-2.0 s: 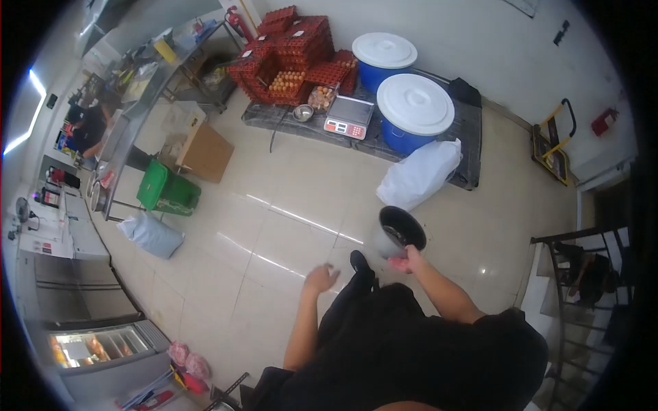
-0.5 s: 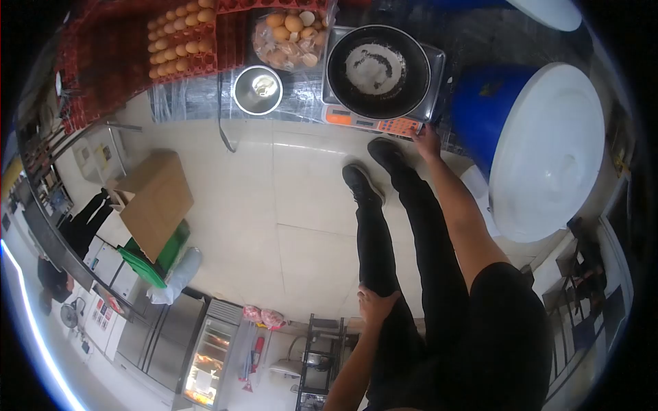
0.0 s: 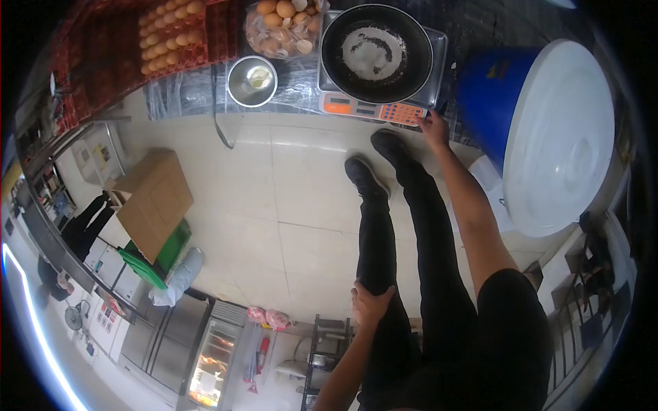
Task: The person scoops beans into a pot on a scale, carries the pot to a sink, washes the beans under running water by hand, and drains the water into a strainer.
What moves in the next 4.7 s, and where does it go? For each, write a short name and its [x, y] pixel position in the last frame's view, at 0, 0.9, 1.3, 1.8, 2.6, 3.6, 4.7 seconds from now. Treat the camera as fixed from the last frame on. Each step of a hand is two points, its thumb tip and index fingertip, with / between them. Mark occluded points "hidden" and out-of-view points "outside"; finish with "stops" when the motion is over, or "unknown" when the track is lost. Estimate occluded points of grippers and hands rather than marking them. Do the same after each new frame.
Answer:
round white bucket lid: [560, 139] [560, 139] [560, 139] [560, 139] [560, 139] [539, 130] hidden
left hand: [391, 289]/[359, 281] [385, 283]/[355, 275] [383, 280]/[353, 272] [384, 274]/[355, 272] unknown
right hand: [413, 119]/[423, 111] [419, 120]/[427, 112] [414, 119]/[424, 112] [500, 55]/[489, 56] unknown

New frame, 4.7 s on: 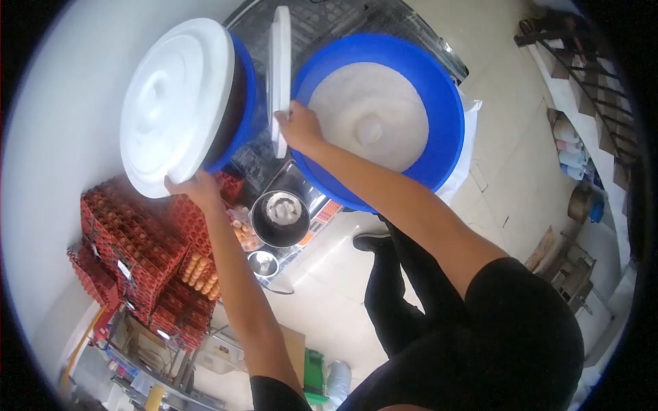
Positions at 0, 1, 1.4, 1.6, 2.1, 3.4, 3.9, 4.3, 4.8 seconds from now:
round white bucket lid: [177, 106] [162, 113] [156, 114] [155, 113] [152, 116] [86, 134] [121, 169] [130, 178] [131, 174]
round white bucket lid: [280, 82] [287, 83] [287, 83] [297, 86] [288, 94] [372, 124] stops
translucent plastic cup: [368, 130] [393, 163] [306, 136] [306, 131] [302, 141] [422, 191] [307, 104] [265, 123] [192, 113]
left hand: [198, 164]/[170, 175] [171, 173]/[146, 184] [166, 174]/[141, 185] [162, 175]/[138, 186] [159, 179]/[135, 186] [99, 188]/[99, 195] [139, 185]/[132, 193] [159, 181]/[150, 189] [160, 177]/[148, 196]
right hand: [276, 114]/[285, 112] [401, 157]/[397, 156] [296, 92]/[297, 100] [306, 90]/[305, 96] [290, 101]/[291, 109] [442, 167]/[431, 169] [340, 127]/[334, 121] [290, 135]/[289, 132] [218, 122]/[216, 115]

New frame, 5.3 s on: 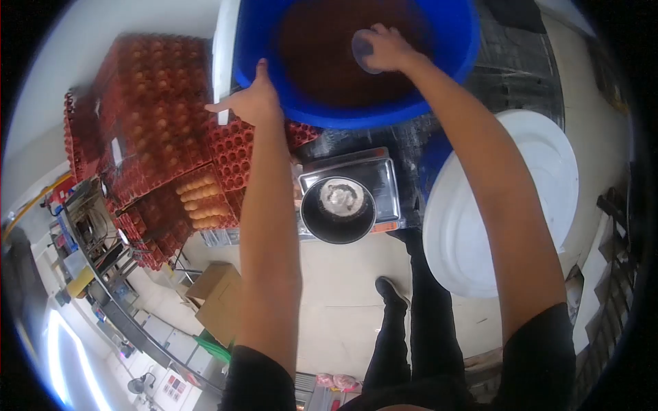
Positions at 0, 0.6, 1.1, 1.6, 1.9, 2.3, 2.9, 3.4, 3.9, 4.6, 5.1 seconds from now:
round white bucket lid: [225, 51] [206, 25] [199, 28] [194, 27] [197, 36] [182, 57] [171, 230] stops
translucent plastic cup: [368, 50] outside [323, 53] [321, 62] [332, 28] [324, 19] [308, 40] [329, 242] [315, 265] [375, 12] [341, 64]
left hand: [262, 67]/[206, 108] [257, 73]/[212, 87] [252, 74]/[210, 83] [251, 73]/[210, 82] [254, 77]/[212, 86] [254, 85]/[200, 103] [404, 355]/[399, 356] [398, 356]/[384, 365] [394, 356]/[380, 366] [414, 356]/[402, 363] [404, 374]/[388, 381]
right hand: [372, 57]/[366, 36] [367, 10]/outside [336, 63]/[314, 46] [334, 42]/[329, 37] [349, 12]/[352, 10] [343, 14]/[350, 5] [334, 52]/[336, 40] [334, 260]/[344, 226] [329, 268]/[308, 265] [375, 22]/outside [341, 63]/[336, 52]

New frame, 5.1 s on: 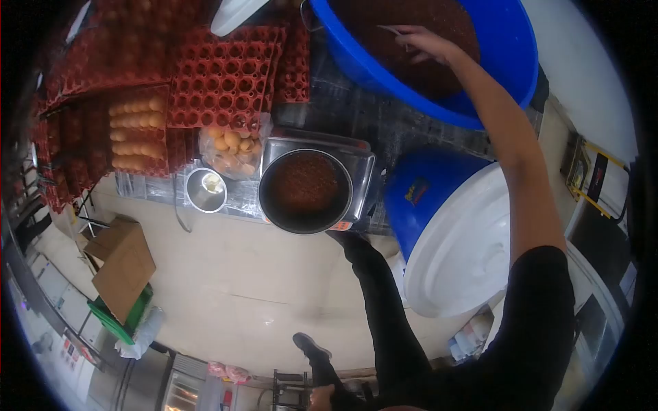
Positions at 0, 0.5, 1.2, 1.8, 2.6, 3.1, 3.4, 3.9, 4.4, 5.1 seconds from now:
translucent plastic cup: [391, 41] [426, 11] [431, 137] [352, 189] [353, 193] [350, 202] [351, 200] [348, 203] stops
left hand: [335, 385]/[315, 391] [332, 362]/[310, 366] [323, 357]/[307, 364] [313, 360]/[306, 367] [305, 361]/[298, 368] stops
right hand: [397, 40]/[390, 28] [460, 17]/[450, 12] [458, 209]/[446, 169] [337, 232]/[366, 204] [333, 237]/[365, 212] [333, 249]/[365, 218] [326, 242]/[356, 218] [323, 247]/[347, 228] [320, 251]/[340, 234] [322, 252]/[339, 239]

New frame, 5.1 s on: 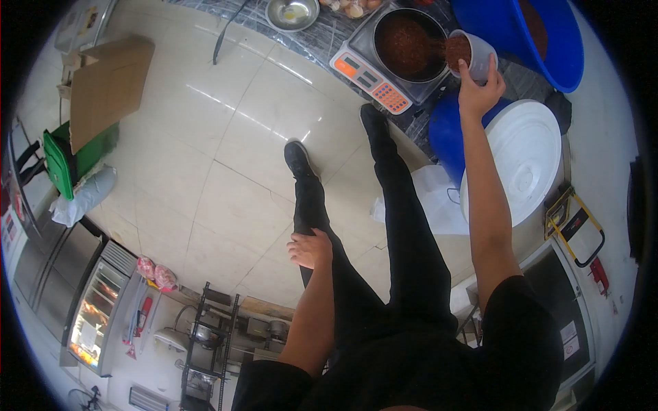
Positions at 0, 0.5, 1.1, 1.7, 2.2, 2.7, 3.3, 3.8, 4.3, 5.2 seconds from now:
metal pot with black interior: [410, 45] [410, 45] [410, 45] [410, 45] [410, 45] [410, 45] [410, 45] [410, 45] [409, 47] [402, 100]
translucent plastic cup: [471, 55] [471, 55] [472, 54] [471, 54] [475, 54] [540, 2] [540, 2] hidden hidden hidden
left hand: [313, 231]/[298, 241] [313, 231]/[298, 241] [313, 231]/[298, 241] [314, 231]/[298, 240] [315, 232]/[298, 240] [330, 233]/[313, 240] [347, 232]/[323, 239] [387, 95]/[375, 102] [391, 59]/[370, 60] [364, 135]/[354, 132]
right hand: [459, 62]/[488, 54] [459, 62]/[488, 53] [459, 61]/[488, 51] [459, 60]/[489, 52] [497, 62]/[489, 62] [557, 9]/[540, 12] unknown

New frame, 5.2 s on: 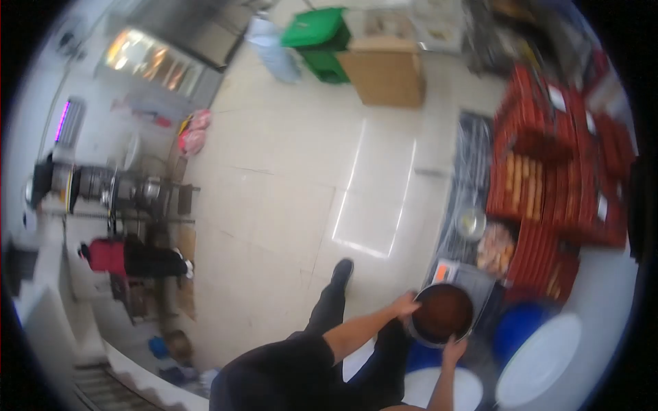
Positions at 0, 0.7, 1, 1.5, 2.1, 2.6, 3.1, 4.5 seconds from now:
metal pot with black interior: [441, 314] [194, 283] [170, 293] [152, 317] [145, 338] [135, 325] [124, 302] [141, 262]
left hand: [419, 305]/[414, 298] [187, 306]/[184, 299] [165, 314]/[170, 313] [147, 332]/[152, 333] [140, 350]/[143, 349] [131, 335]/[133, 333] [119, 310]/[121, 308] [133, 269]/[137, 268]
right hand: [454, 335]/[457, 334] [182, 294]/[179, 277] [166, 299]/[162, 298] [145, 318]/[145, 319] [140, 340]/[139, 340] [130, 327]/[131, 327] [126, 305]/[124, 303] [125, 258]/[127, 255]

